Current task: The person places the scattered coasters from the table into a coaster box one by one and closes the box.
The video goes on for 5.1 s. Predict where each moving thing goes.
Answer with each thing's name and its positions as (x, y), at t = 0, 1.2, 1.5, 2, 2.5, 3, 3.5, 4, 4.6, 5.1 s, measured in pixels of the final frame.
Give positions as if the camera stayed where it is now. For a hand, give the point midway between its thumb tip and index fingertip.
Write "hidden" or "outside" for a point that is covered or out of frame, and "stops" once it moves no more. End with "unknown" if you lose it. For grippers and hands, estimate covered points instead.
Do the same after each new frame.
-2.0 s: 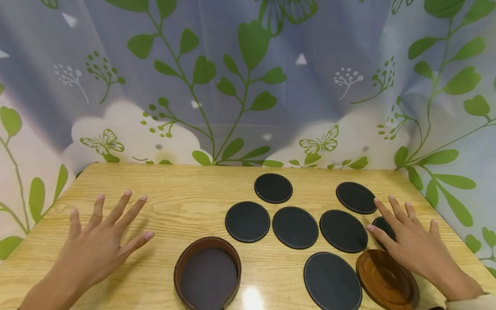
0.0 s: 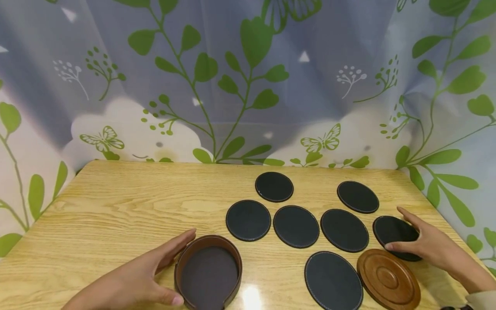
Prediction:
black round coaster: (398, 238) (397, 238) (398, 238) (399, 235) (393, 230) (374, 227) (342, 230) (312, 235) (263, 255) (219, 267)
right hand: (385, 219) (380, 227) (380, 228) (380, 226) (374, 224) (354, 225) (327, 229) (297, 234) (254, 255) (214, 268)

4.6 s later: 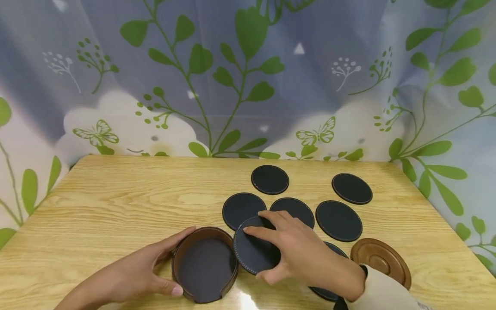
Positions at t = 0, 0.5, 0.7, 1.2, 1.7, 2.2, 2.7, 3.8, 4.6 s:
black round coaster: (259, 245) (216, 258) (205, 260) (200, 261) (202, 264) (205, 267) stops
right hand: (250, 246) (211, 260) (201, 262) (195, 264) (195, 264) (199, 262) (228, 256) (298, 259) (307, 265)

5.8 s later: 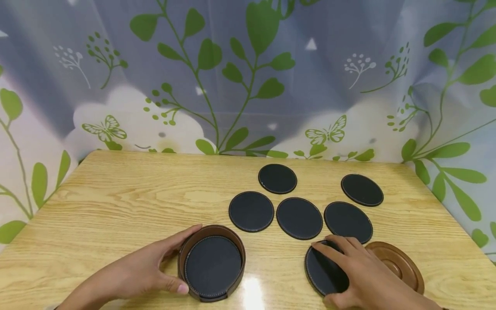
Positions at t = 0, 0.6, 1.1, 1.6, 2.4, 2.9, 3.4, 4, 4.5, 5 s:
black round coaster: (332, 270) (308, 261) (271, 255) (238, 255) (206, 258) (204, 258) (207, 262) (210, 264) (214, 263) (214, 263)
right hand: (311, 264) (291, 258) (260, 252) (229, 253) (198, 256) (196, 257) (199, 259) (202, 258) (216, 251) (257, 230)

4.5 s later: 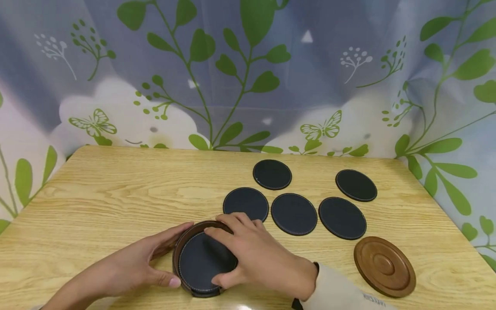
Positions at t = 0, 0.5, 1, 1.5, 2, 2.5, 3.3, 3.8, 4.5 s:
right hand: (210, 249) (252, 227) (289, 213) (315, 199) (327, 191) (332, 183) stops

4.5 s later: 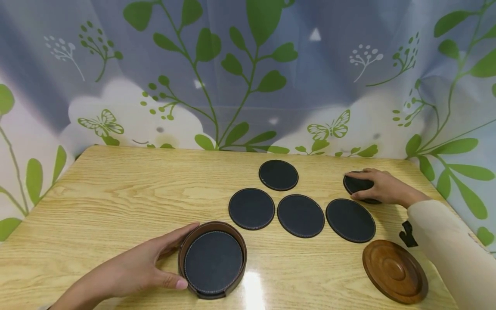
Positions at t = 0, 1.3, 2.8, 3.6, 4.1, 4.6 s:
black round coaster: (363, 186) (345, 181) (285, 202) (246, 230) (221, 248) (208, 256)
right hand: (343, 183) (327, 181) (271, 205) (233, 235) (209, 254) (195, 263)

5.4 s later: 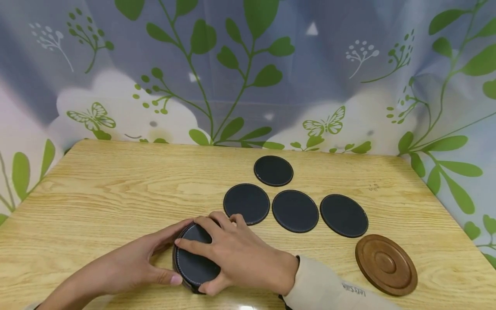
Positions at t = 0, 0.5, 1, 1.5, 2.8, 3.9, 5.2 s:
right hand: (188, 260) (193, 258) (202, 252) (220, 242) (307, 215) (324, 215) (324, 213)

